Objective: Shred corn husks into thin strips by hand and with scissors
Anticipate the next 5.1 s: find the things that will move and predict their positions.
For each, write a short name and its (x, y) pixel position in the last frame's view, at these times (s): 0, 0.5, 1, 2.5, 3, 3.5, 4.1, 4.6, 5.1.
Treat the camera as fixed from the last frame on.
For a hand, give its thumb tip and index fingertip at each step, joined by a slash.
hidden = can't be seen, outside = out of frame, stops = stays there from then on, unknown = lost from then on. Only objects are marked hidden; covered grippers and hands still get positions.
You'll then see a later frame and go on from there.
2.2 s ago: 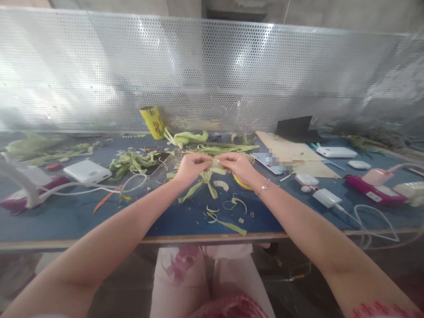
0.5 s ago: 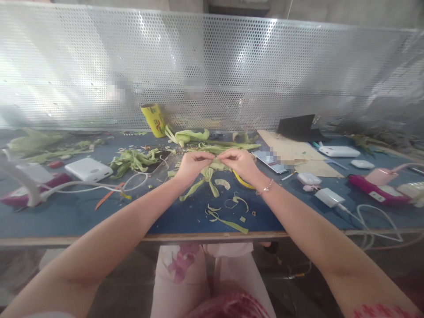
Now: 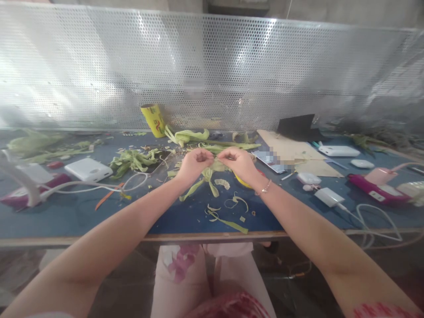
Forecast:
left hand: (216, 161)/(212, 157) (217, 161)/(216, 161) (215, 163)/(216, 161) (215, 164)/(214, 160) (217, 165)/(213, 161) (220, 171)/(219, 170) (215, 168)/(219, 173) (217, 167)/(219, 171) (209, 158)/(207, 157)
right hand: (219, 160)/(218, 159) (220, 159)/(220, 160) (222, 162)/(220, 164) (220, 160)/(218, 159) (220, 162)/(221, 162) (221, 165)/(222, 166) (219, 165)/(219, 165) (221, 162)/(217, 162) (241, 174)/(242, 175)

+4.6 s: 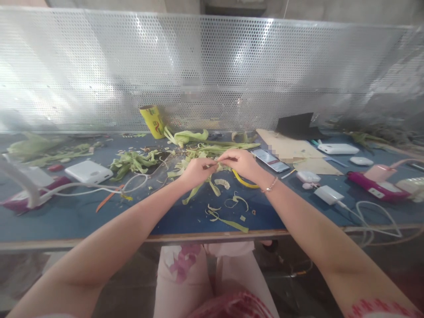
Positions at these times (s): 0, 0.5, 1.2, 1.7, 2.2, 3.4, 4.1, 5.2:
scissors with yellow and red handles: (242, 178) (241, 174) (221, 161) (217, 163) (218, 164) (218, 161) (222, 156) (228, 154)
tied bundle of pale green corn husk strips: (211, 177) (207, 171) stops
left hand: (217, 167)/(219, 171) (209, 158)/(207, 157) (193, 150)/(189, 151) (189, 149)/(185, 150) (191, 148)/(189, 150) (196, 147)/(192, 150) (197, 147)/(193, 149) (207, 151)/(198, 155)
right hand: (221, 162)/(217, 162) (241, 174)/(242, 174) (214, 165)/(226, 161) (213, 171)/(223, 162) (214, 170)/(223, 163) (214, 167)/(223, 167) (219, 160)/(227, 164) (227, 159)/(236, 158)

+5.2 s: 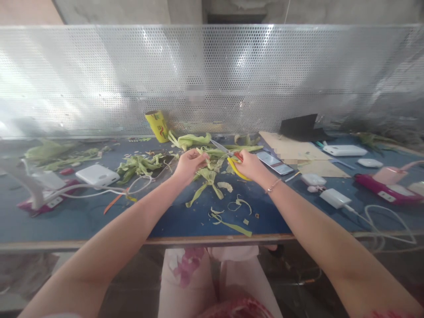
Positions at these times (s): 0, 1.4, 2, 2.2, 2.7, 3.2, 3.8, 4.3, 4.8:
scissors with yellow and red handles: (231, 157) (227, 167) (225, 166) (225, 166) (230, 159) (228, 167) stops
left hand: (209, 154)/(202, 158) (202, 156)/(199, 156) (204, 158)/(201, 159) (205, 156)/(200, 159) (201, 151)/(196, 154) (199, 147)/(194, 150) (203, 150)/(199, 152) stops
right hand: (230, 162)/(239, 161) (225, 173)/(232, 167) (226, 171)/(233, 169) (225, 170)/(233, 170) (232, 166)/(237, 161) (228, 173)/(232, 166) (226, 174)/(231, 170) (225, 173)/(230, 171) (226, 172)/(233, 170)

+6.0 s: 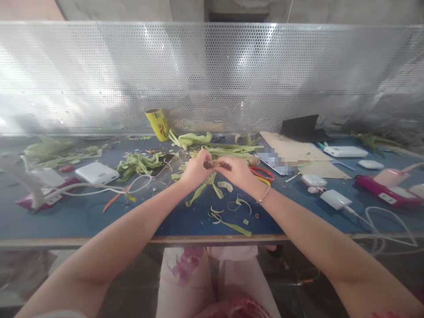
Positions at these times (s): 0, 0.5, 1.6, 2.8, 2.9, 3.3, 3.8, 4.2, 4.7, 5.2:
tied bundle of pale green corn husk strips: (211, 174) (212, 172) (215, 162) (217, 157) (217, 157) (216, 156) (214, 158) stops
left hand: (215, 170)/(209, 162) (207, 168)/(205, 173) unknown
right hand: (215, 169)/(214, 165) (227, 157)/(227, 158) (234, 149)/(233, 151) (227, 155)/(228, 156) (225, 156)/(227, 157) (221, 158)/(223, 159) (219, 160)/(220, 162) (217, 161)/(217, 161) (219, 159)/(218, 159) (216, 160)/(219, 162)

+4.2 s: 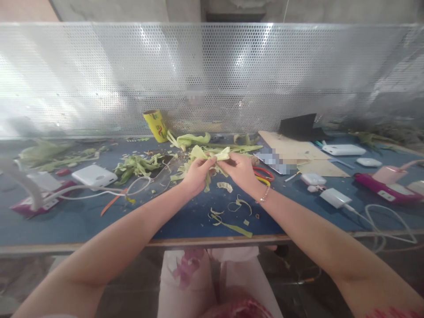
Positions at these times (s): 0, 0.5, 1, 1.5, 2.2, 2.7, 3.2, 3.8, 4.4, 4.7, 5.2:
tied bundle of pale green corn husk strips: (212, 159) (211, 159) (212, 158) (212, 160) (212, 164) (213, 165) (212, 165) (213, 162) (211, 161) (213, 163) (215, 167)
left hand: (218, 157)/(216, 157) (217, 157)/(216, 158) (217, 156)/(214, 159) (218, 157)/(217, 159) (220, 162)/(219, 167) (222, 164)/(220, 166) (220, 165)/(219, 165) (222, 170)/(220, 165) (219, 169)/(218, 160) (219, 170)/(218, 164) (219, 172)/(218, 164)
right hand: (216, 162)/(216, 162) (218, 160)/(218, 159) (215, 161)/(218, 163) (217, 159)/(219, 154) (220, 158)/(222, 157) (220, 163)/(222, 163) (221, 162)/(218, 163) (224, 164)/(220, 165) (221, 166)/(223, 172) (223, 168)/(229, 174) (224, 170)/(229, 175)

